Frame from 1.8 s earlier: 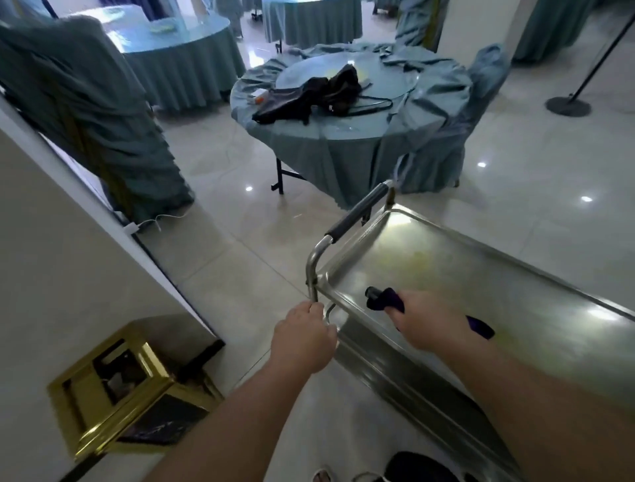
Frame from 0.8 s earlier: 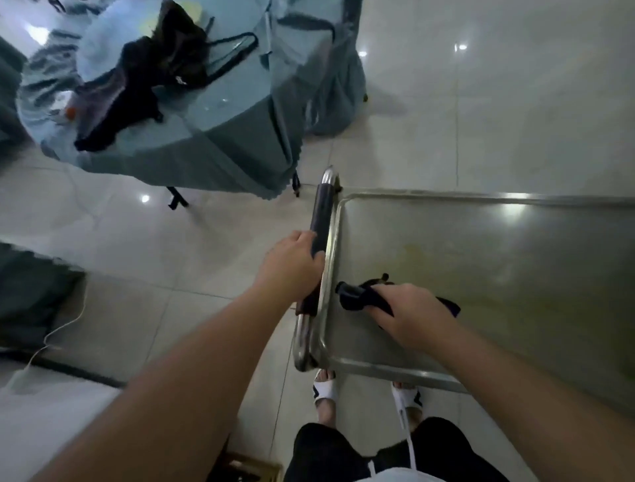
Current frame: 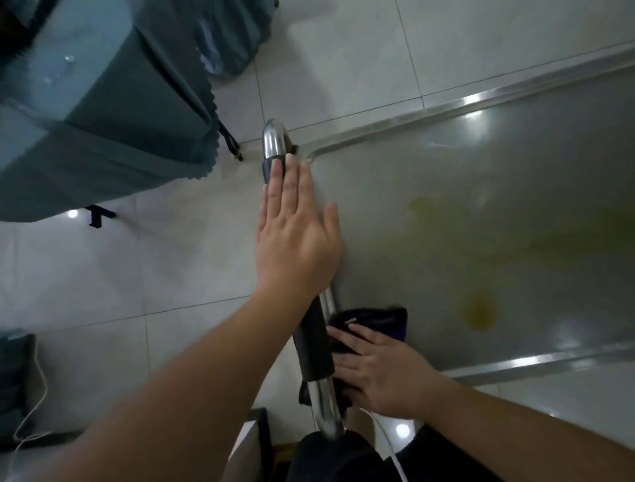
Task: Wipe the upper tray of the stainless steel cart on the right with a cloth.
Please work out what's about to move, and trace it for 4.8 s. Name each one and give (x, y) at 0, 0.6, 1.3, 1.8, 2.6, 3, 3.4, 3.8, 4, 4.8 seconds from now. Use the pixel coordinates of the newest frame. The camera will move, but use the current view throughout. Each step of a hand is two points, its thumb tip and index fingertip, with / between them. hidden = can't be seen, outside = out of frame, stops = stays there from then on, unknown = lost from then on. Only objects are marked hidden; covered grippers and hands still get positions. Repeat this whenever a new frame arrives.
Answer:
black and purple cloth: (357, 343) (332, 163) (382, 292) (373, 169) (433, 192) (441, 168) (512, 329) (501, 147) (502, 125) (588, 208)
stainless steel cart: (526, 238) (497, 231) (536, 222) (518, 218) (547, 214) (541, 215) (575, 211) (551, 215) (548, 218) (559, 211)
left hand: (326, 199)/(295, 159) (315, 205)/(287, 163) (326, 199)/(286, 161) (324, 199)/(288, 160) (332, 202)/(301, 163) (333, 202)/(298, 165) (334, 203)/(298, 166) (330, 206)/(298, 166) (325, 208)/(298, 166) (327, 210)/(299, 170)
right hand: (340, 389)/(324, 361) (294, 196)/(286, 162) (378, 327)/(352, 301) (356, 194)/(343, 168) (427, 220)/(401, 200) (426, 197)/(405, 171) (521, 372)/(483, 348) (487, 168)/(463, 148) (483, 146)/(464, 125) (589, 241)/(549, 219)

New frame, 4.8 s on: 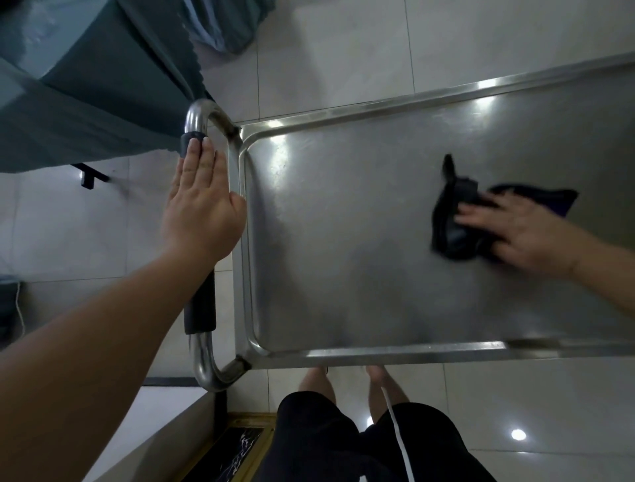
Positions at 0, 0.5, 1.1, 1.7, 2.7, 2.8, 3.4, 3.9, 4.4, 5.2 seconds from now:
black and purple cloth: (493, 216) (499, 136) (453, 323) (346, 313) (308, 253) (372, 222) (298, 196) (468, 123) (266, 154) (361, 113)
stainless steel cart: (491, 219) (488, 221) (501, 221) (486, 223) (473, 225) (476, 223) (443, 232) (452, 232) (435, 236) (427, 234)
right hand: (489, 246)/(461, 222) (471, 157)/(462, 126) (413, 345)/(427, 308) (332, 344)/(320, 307) (295, 284)/(284, 253) (352, 247)/(348, 217) (265, 213)/(279, 181) (433, 127)/(453, 101) (236, 171)/(240, 146) (326, 113)/(343, 98)

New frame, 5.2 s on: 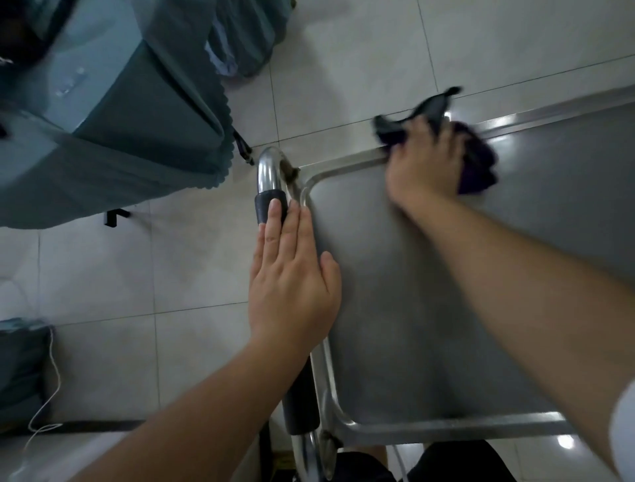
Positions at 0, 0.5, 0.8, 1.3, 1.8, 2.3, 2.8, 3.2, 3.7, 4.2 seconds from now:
black and purple cloth: (439, 144) (349, 244) (377, 392) (594, 380) (602, 376) outside outside outside outside outside
stainless steel cart: (526, 273) (544, 261) (585, 261) (575, 243) stops
left hand: (323, 249)/(298, 202) (322, 246)/(297, 203) (325, 248)/(304, 205) (400, 296)/(392, 253) (546, 356)/(515, 308) (557, 283)/(516, 251) (526, 264)/(494, 232) (522, 266)/(488, 232) stops
right hand: (399, 147)/(413, 128) (314, 286)/(304, 247) (377, 438)/(350, 401) (561, 404)/(545, 355) (557, 401)/(539, 354) outside outside (613, 341)/(597, 294) outside outside

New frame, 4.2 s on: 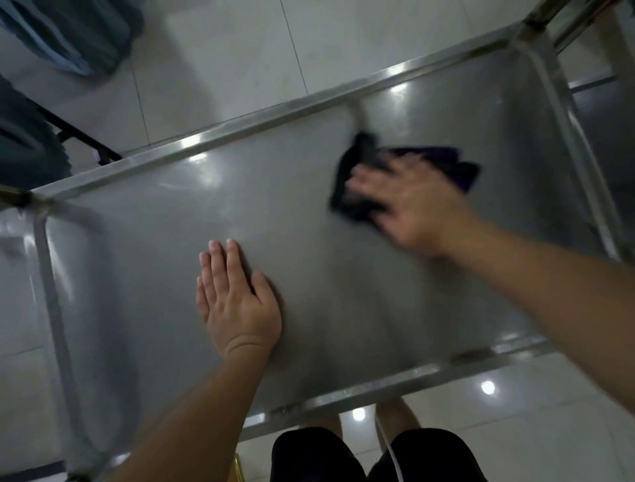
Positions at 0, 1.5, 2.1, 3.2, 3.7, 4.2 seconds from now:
black and purple cloth: (397, 179) (253, 141) (524, 40) (348, 359) (512, 221) (347, 373)
right hand: (373, 216)/(356, 181) (228, 175)/(215, 140) (489, 45)/(499, 11) (327, 399)/(318, 344) (483, 243)/(472, 202) (356, 417)/(320, 394)

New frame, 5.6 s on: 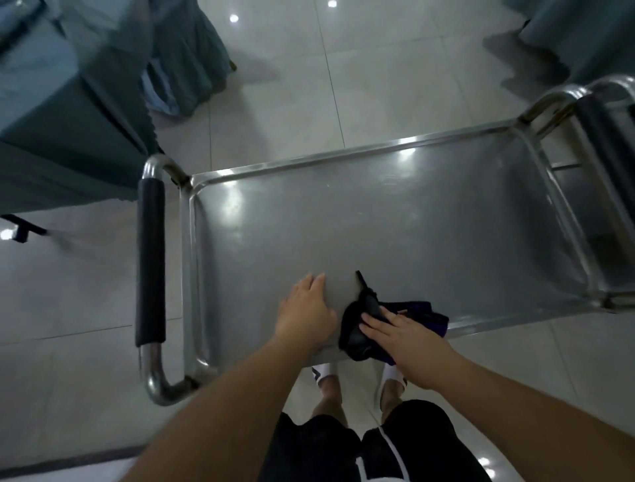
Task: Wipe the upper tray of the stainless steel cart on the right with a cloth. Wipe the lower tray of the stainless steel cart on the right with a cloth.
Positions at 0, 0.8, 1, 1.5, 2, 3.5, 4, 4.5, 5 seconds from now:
black and purple cloth: (387, 326) (410, 410) (417, 462) outside (298, 445) (260, 347) (316, 326) (280, 313) (301, 293)
stainless steel cart: (382, 244) (382, 244) (382, 244) (382, 244) (382, 244) (332, 287) (332, 291) (326, 293) (323, 293)
left hand: (328, 306)/(320, 274) (329, 459)/(316, 422) outside/(319, 465) outside outside/(213, 451) (219, 356)/(220, 361) stops
right hand: (393, 349)/(359, 318) (402, 404)/(388, 387) (405, 459)/(393, 441) outside/(328, 461) (293, 441)/(291, 428) (244, 360)/(241, 342) (299, 327)/(308, 307) (263, 315)/(266, 295) (284, 292)/(300, 277)

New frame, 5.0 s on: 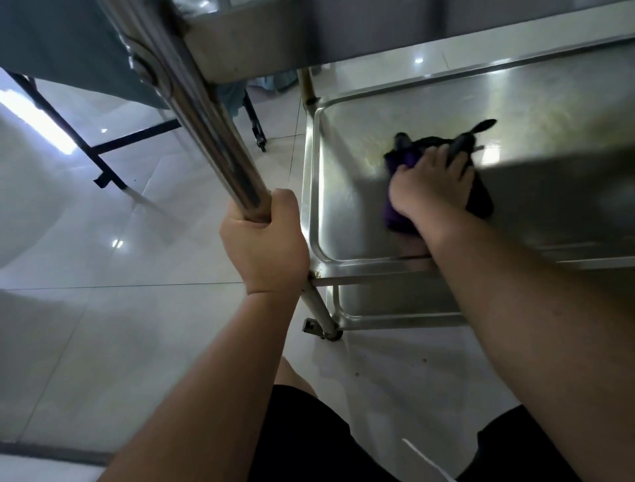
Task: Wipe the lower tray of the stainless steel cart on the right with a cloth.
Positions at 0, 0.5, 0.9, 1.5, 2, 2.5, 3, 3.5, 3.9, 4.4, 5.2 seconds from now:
black and purple cloth: (437, 181) (433, 178) (397, 189) (367, 256) (514, 235) (534, 228) outside outside outside outside outside
stainless steel cart: (496, 161) (498, 160) (495, 160) (503, 159) (565, 159) stops
left hand: (279, 198)/(270, 225) (279, 201)/(268, 229) (279, 201)/(269, 229) (279, 207)/(281, 226) (413, 309)/(411, 308) (447, 234)/(412, 205) (447, 236)/(414, 206) outside/(592, 184) outside/(608, 193) outside/(596, 202) outside/(593, 209)
right hand: (407, 167)/(436, 153) (401, 169)/(412, 146) (367, 176)/(384, 157) (330, 275)/(324, 241) (474, 229)/(465, 199) (499, 233)/(481, 206) outside outside outside outside outside

